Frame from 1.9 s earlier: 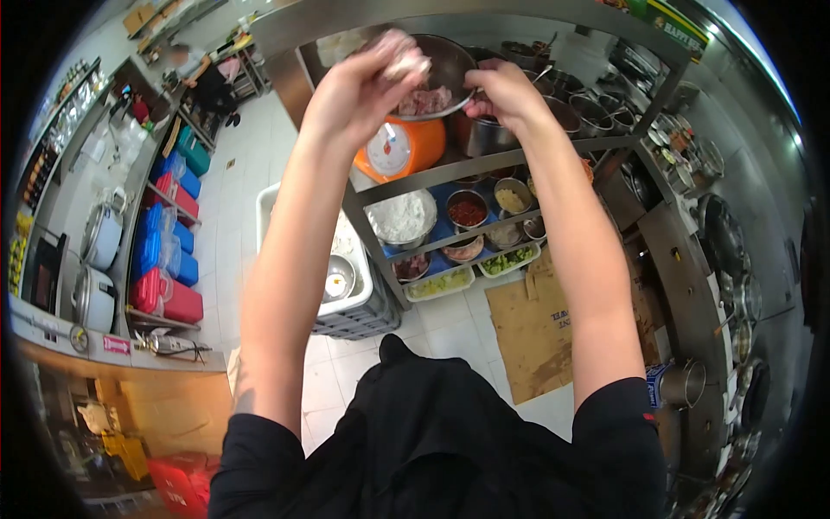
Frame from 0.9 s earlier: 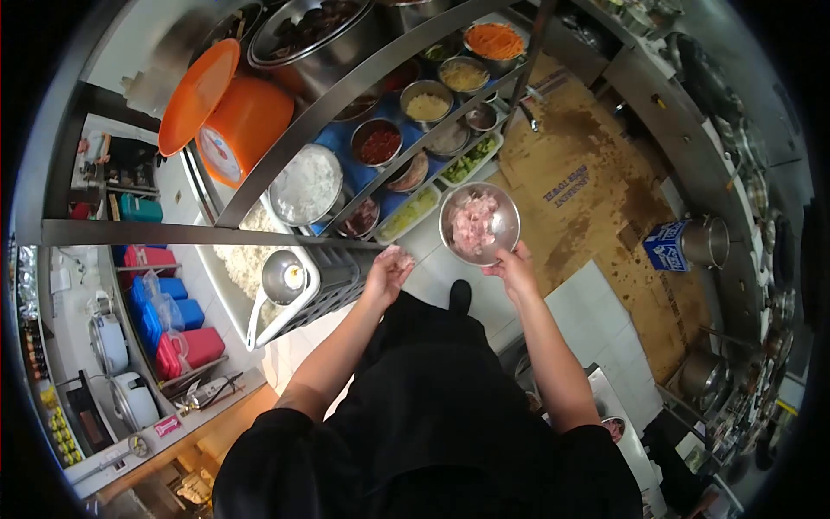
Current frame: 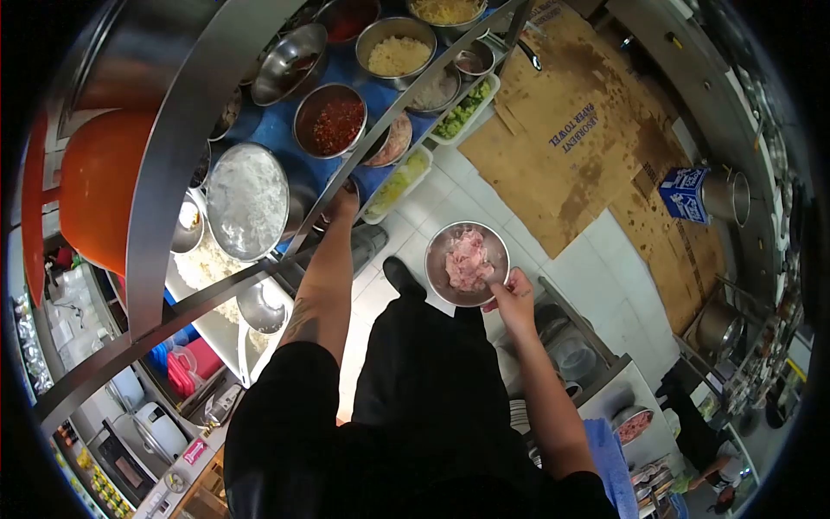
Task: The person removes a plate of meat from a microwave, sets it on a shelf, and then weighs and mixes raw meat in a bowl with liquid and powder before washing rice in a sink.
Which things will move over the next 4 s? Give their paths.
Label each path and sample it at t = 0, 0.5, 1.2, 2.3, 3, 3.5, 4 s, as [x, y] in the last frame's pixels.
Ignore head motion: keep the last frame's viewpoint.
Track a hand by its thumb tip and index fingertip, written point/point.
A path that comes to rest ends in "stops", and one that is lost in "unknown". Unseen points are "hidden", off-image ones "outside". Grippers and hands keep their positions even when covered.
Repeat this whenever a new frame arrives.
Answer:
steel bowl of raw meat: [467, 263] [435, 248] [432, 244] [366, 227] [187, 366] [119, 352] [117, 354]
translucent squeeze bottle: hidden hidden hidden hidden [33, 245] [35, 228] [72, 345]
left hand: [348, 186]/[343, 184] [329, 190]/[334, 187] [339, 199]/[331, 204] [295, 217]/[295, 187] [176, 365]/[178, 351] [121, 371]/[123, 365] [119, 371]/[124, 371]
right hand: [493, 283]/[499, 282] [462, 266]/[469, 268] [457, 267]/[462, 241] [400, 263]/[408, 206] [199, 403]/[195, 366] [56, 229]/[35, 213] [74, 320]/[65, 327]

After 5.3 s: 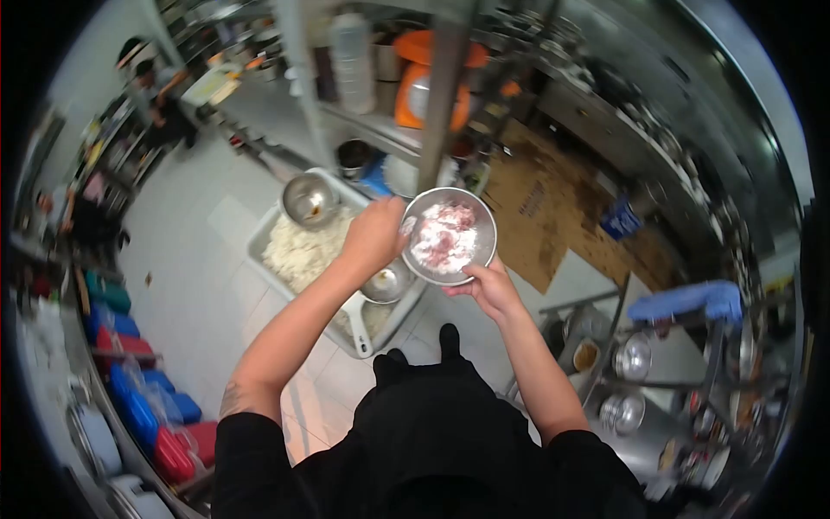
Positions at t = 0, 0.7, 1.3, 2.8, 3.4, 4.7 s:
steel bowl of raw meat: [447, 236] [549, 279] [557, 290] [581, 479] [595, 512] [656, 459]
left hand: [402, 231]/[398, 213] [555, 297]/[572, 294] [559, 310]/[584, 297] [579, 482]/[588, 479] outside [656, 472]/[668, 468]
right hand: [467, 268]/[472, 235] [558, 304]/[566, 286] [565, 315]/[573, 293] [567, 503]/[584, 490] outside [655, 478]/[661, 464]

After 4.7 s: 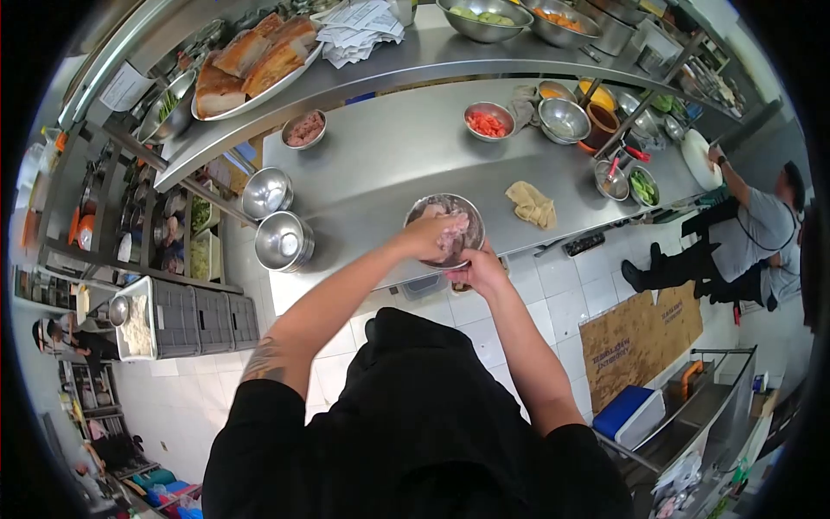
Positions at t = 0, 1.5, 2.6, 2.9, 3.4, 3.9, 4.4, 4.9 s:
steel bowl of raw meat: [445, 231] [424, 140] [423, 104] stops
steel mixing bowl: [267, 193] [267, 193] [244, 184] [258, 180] [566, 386] [626, 461] [570, 478] [603, 460]
left hand: [444, 249]/[467, 224] [266, 259]/[268, 253] [193, 423]/[193, 421] [194, 414]/[193, 410] [338, 328]/[337, 319] [673, 259]/[673, 256] [749, 389]/[747, 391] [725, 433]/[723, 434]
right hand: [461, 255]/[466, 229] [421, 149]/[421, 149] [262, 163]/[257, 157] [284, 182]/[284, 180] [580, 397]/[578, 389] [623, 474]/[617, 473] [571, 488]/[567, 480] [611, 462]/[607, 458]

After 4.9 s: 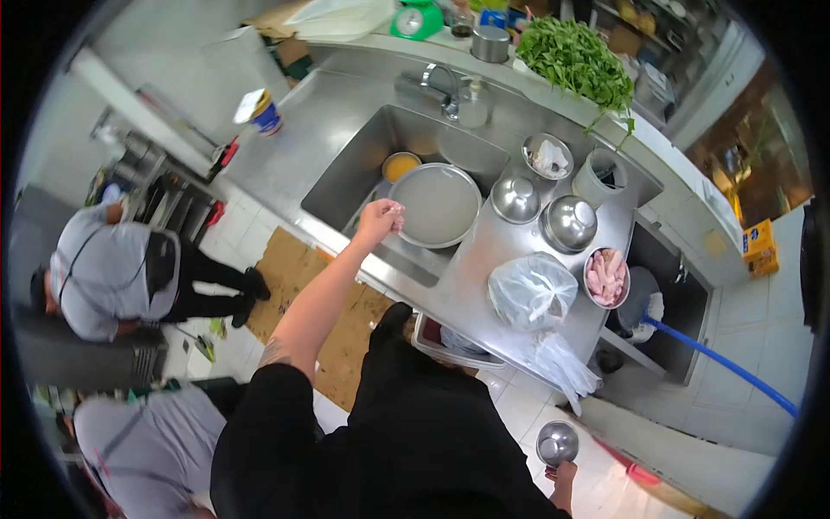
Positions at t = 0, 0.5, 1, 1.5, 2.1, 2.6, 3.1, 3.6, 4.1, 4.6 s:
steel mixing bowl: [558, 444] [437, 474] [412, 474] [429, 513] outside outside outside hidden hidden outside
left hand: [399, 208]/[403, 210] [427, 220]/[433, 210] [435, 218]/[437, 216] [439, 217]/[436, 214] [547, 286]/[562, 271] outside [635, 507]/[637, 509] outside unknown
right hand: [561, 461]/[557, 461] [465, 510]/[466, 513] outside outside outside outside outside outside outside outside

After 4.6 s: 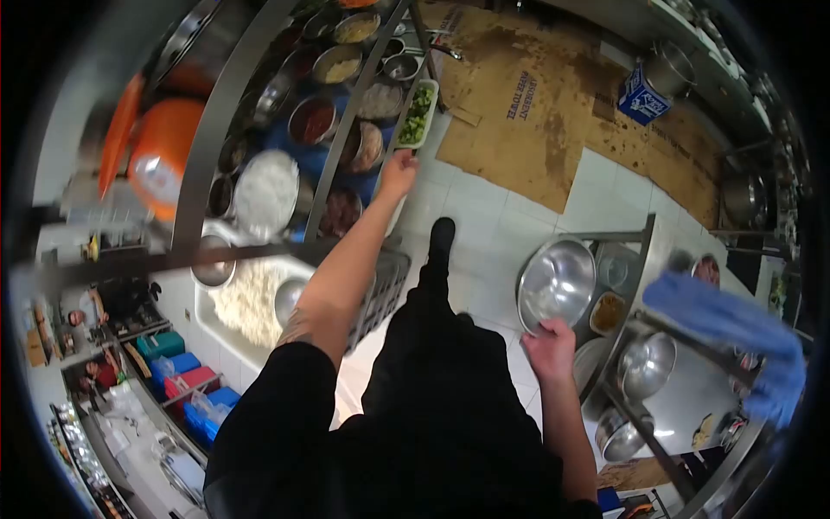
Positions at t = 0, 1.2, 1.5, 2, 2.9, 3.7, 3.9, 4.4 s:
steel mixing bowl: [556, 285] [425, 103] [430, 93] [436, 110] [426, 110] [422, 72] [403, 60] [146, 70]
handful of white raw meat pieces: hidden [378, 114] [403, 94] [438, 118] [428, 119] [435, 78] [409, 69] [161, 79]
left hand: [417, 161]/[410, 150] [368, 91]/[369, 98] [408, 70]/[399, 68] [390, 107]/[383, 97] [375, 97]/[378, 106] [427, 59]/[432, 42] [389, 18]/outside unknown
right hand: [545, 321]/[545, 313] [441, 103]/[445, 97] [444, 96]/[452, 83] [450, 110]/[454, 103] [442, 110]/[445, 102] [453, 64]/[445, 52] [429, 19]/[408, 9] [146, 3]/[135, 20]

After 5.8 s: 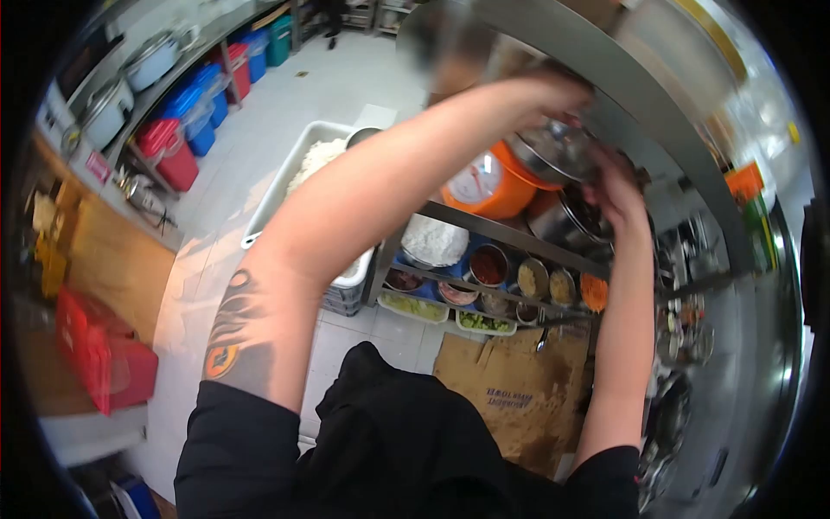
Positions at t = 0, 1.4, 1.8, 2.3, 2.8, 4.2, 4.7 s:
translucent squeeze bottle: [473, 77] [473, 77] [473, 77] [473, 77] [473, 77] [430, 58] [425, 55]
steel mixing bowl: [555, 147] [462, 334] [442, 311] [427, 355] [327, 146] [306, 71] [322, 168]
handful of white raw meat pieces: hidden [462, 332] [443, 312] [427, 361] [327, 152] [304, 77] [319, 172]
left hand: [594, 101]/[596, 94] [433, 255]/[440, 240] [443, 245]/[452, 238] [424, 334]/[444, 340] [291, 115]/[293, 122] [279, 54]/[272, 60] [309, 125]/[310, 128]
right hand: [594, 143]/[581, 149] [483, 355]/[486, 336] [450, 340]/[466, 323] [415, 382]/[444, 374] [360, 156]/[405, 159] [427, 83]/[470, 82] [300, 183]/[342, 187]

